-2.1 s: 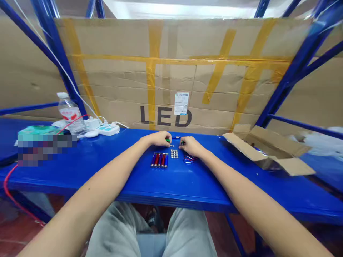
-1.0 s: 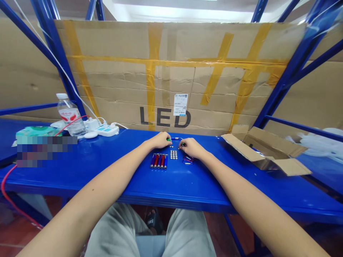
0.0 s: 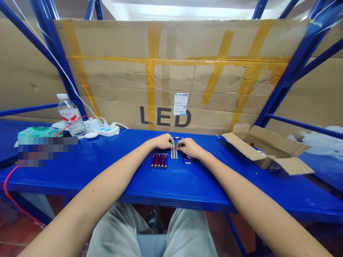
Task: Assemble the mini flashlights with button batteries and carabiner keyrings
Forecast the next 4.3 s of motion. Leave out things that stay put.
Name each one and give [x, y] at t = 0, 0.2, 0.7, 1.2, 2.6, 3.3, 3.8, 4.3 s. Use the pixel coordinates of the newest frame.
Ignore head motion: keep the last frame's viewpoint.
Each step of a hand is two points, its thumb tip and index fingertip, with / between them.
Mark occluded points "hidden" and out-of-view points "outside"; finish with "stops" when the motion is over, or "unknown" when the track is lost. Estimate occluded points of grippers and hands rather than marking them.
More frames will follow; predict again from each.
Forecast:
green mini flashlight body: [171, 141] [168, 138] [158, 146] [146, 154] [150, 163] stops
green carabiner keyring: [182, 145] [185, 142] [192, 140] [192, 140] [182, 142] [179, 139] stops
left hand: [174, 149]/[172, 149] [172, 144]/[171, 144] [148, 149]/[149, 149] [150, 152]/[149, 150] [178, 146]/[177, 141] [174, 140]/[172, 140] stops
right hand: [178, 148]/[175, 150] [181, 145]/[179, 146] [188, 144]/[186, 143] [188, 144]/[187, 144] [181, 147]/[179, 138] [176, 142]/[180, 139] [178, 139]/[178, 140] [177, 142]/[178, 143]

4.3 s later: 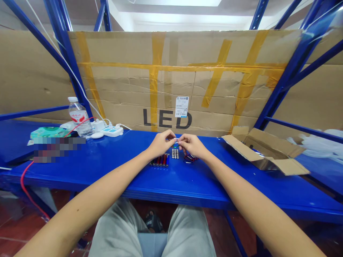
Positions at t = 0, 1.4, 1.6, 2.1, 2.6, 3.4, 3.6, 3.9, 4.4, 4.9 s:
green carabiner keyring: [180, 141] [203, 154] stops
blue mini flashlight body: [174, 139] [174, 139] [174, 139] [174, 139] [174, 139] [178, 137] [177, 131] [182, 137] [180, 139] [174, 139]
left hand: [177, 140]/[175, 139] [157, 145]/[156, 147] [156, 146]/[156, 148] [153, 150]/[153, 152] [153, 150]/[153, 152] [178, 138]/[177, 138] [179, 133]/[181, 132] [184, 139]/[184, 140] [181, 138]/[180, 141] [174, 145]/[175, 148]
right hand: [178, 142]/[179, 143] [207, 154]/[204, 155] [207, 154]/[204, 155] [205, 147]/[203, 148] [204, 147]/[203, 148] [191, 144]/[187, 143] [185, 138]/[183, 134] [182, 138]/[184, 140] [185, 138]/[187, 142] [187, 141]/[188, 144]

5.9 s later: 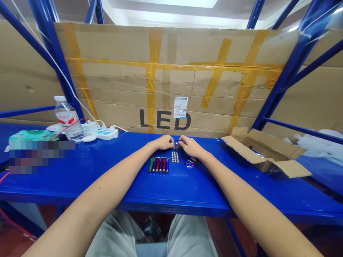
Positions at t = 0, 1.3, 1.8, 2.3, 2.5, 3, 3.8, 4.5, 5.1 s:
blue mini flashlight body: [171, 142] hidden [158, 145] [148, 146] [147, 148] [144, 163] [147, 165] stops
blue carabiner keyring: [180, 141] [182, 139] [187, 141] [188, 142] [188, 143] [187, 141] [187, 142] [186, 142] [181, 138]
left hand: [174, 147]/[173, 148] [174, 148]/[172, 148] [157, 146]/[157, 147] [151, 144]/[153, 143] [150, 146]/[153, 144] [146, 159]/[146, 155] [149, 162]/[147, 156] [157, 148]/[154, 145] [178, 140]/[176, 139]
right hand: [179, 142]/[180, 144] [180, 140]/[181, 142] [188, 140]/[187, 143] [189, 141]/[188, 143] [188, 141]/[187, 144] [188, 142]/[187, 145] [187, 143]/[187, 145] [185, 141]/[185, 144] [178, 139]/[181, 137]

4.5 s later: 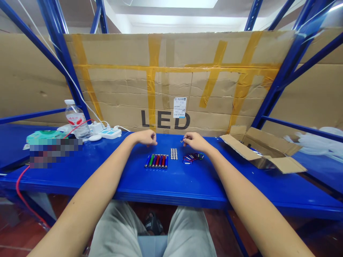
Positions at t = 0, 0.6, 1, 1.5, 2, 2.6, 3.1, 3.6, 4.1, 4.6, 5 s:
blue carabiner keyring: [184, 140] [179, 136] [179, 136] [180, 139] [181, 134] [207, 153] [209, 157] [206, 158] stops
left hand: [157, 146]/[154, 144] [176, 138]/[174, 137] [175, 137]/[171, 137] [176, 140]/[174, 141] [169, 131]/[171, 130] [156, 144]/[156, 145] [155, 145]/[154, 147] [155, 146]/[154, 147] [150, 148]/[152, 149] [147, 152]/[149, 154] [147, 151]/[148, 152]
right hand: [184, 140]/[184, 142] [176, 137]/[179, 136] [177, 136]/[179, 135] [182, 139]/[179, 140] [183, 134]/[179, 132] [208, 153]/[207, 154] [211, 157]/[210, 157] [211, 157]/[208, 158] [208, 150]/[206, 150] stops

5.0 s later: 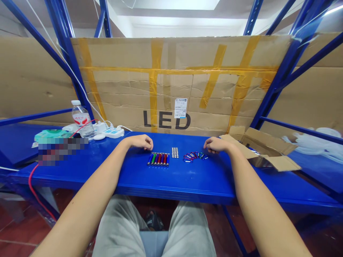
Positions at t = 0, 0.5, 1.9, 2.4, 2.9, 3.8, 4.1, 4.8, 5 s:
blue mini flashlight body: [168, 159] [168, 159] [168, 159] [168, 159] [168, 159] [171, 166] [178, 172] [191, 144] [190, 143]
left hand: [150, 150]/[150, 150] [152, 157]/[148, 150] [149, 144]/[147, 144] [149, 143]/[147, 143] [155, 141]/[155, 143] [169, 152]/[169, 155] [166, 146]/[165, 148] [170, 145]/[178, 148] [169, 146]/[177, 148]
right hand: [208, 149]/[204, 150] [209, 150]/[204, 150] [208, 148]/[208, 149] [207, 149]/[207, 149] [196, 140]/[194, 141] [173, 161]/[169, 164] [178, 168]/[174, 172] [192, 146]/[192, 144] [191, 147]/[191, 144]

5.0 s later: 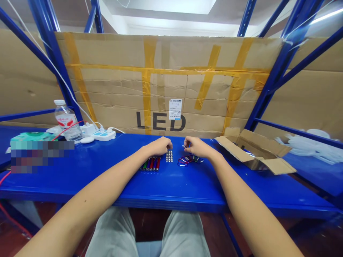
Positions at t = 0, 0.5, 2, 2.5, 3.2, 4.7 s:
left hand: [163, 149]/[172, 151] [165, 151]/[173, 152] [162, 147]/[165, 148] [161, 149]/[161, 150] [177, 146]/[179, 147] [178, 144]/[179, 145]
right hand: [186, 150]/[186, 147] [186, 150]/[185, 148] [183, 149]/[180, 147] [182, 150]/[179, 148] [179, 148]/[176, 149] [178, 149]/[175, 149]

